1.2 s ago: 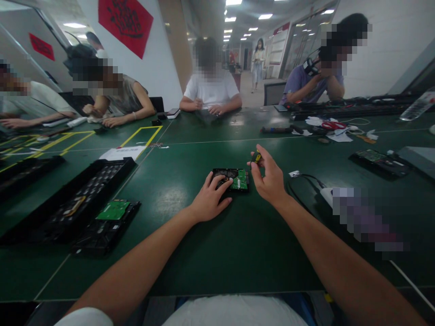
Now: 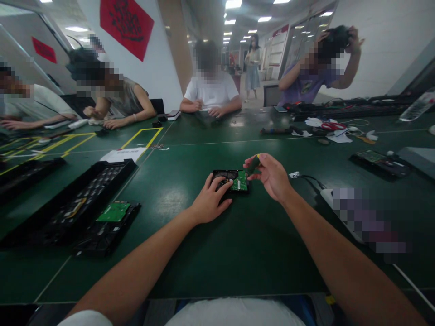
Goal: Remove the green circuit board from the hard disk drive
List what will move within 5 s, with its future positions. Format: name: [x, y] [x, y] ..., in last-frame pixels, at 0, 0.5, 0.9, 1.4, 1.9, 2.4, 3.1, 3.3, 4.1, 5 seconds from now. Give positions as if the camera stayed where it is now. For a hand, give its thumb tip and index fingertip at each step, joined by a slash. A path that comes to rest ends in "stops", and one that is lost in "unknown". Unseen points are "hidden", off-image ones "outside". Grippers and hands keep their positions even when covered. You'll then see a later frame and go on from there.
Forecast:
right hand: [260, 153]/[253, 158] [269, 148]/[253, 155] [263, 153]/[253, 161] [263, 152]/[251, 161] [270, 149]/[253, 159] [265, 151]/[254, 160] [264, 152]/[254, 158] [264, 153]/[252, 154] [265, 152]/[254, 155] [259, 156]/[251, 159]

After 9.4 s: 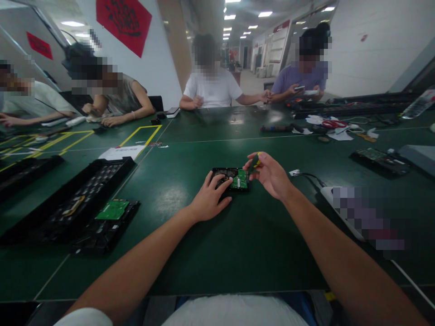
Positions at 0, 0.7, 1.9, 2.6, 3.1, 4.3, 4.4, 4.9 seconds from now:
black and yellow screwdriver: [255, 163] [258, 161] [256, 166] [262, 166] [254, 163] [244, 163] [243, 164] [254, 162]
right hand: [260, 153]/[252, 157] [264, 150]/[255, 159] [262, 151]/[253, 160] [265, 151]/[259, 164] [254, 149]/[247, 163] [242, 151]/[237, 166] [242, 150]/[237, 166] [251, 147]/[246, 159]

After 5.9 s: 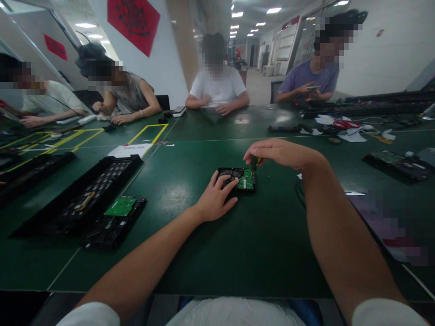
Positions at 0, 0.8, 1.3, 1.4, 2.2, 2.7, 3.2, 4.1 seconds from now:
right hand: [249, 152]/[245, 161] [248, 155]/[246, 163] [250, 153]/[248, 161] [250, 150]/[246, 159] [249, 151]/[252, 154] [253, 153]/[248, 153] [252, 151]/[254, 151] [256, 151]/[258, 152]

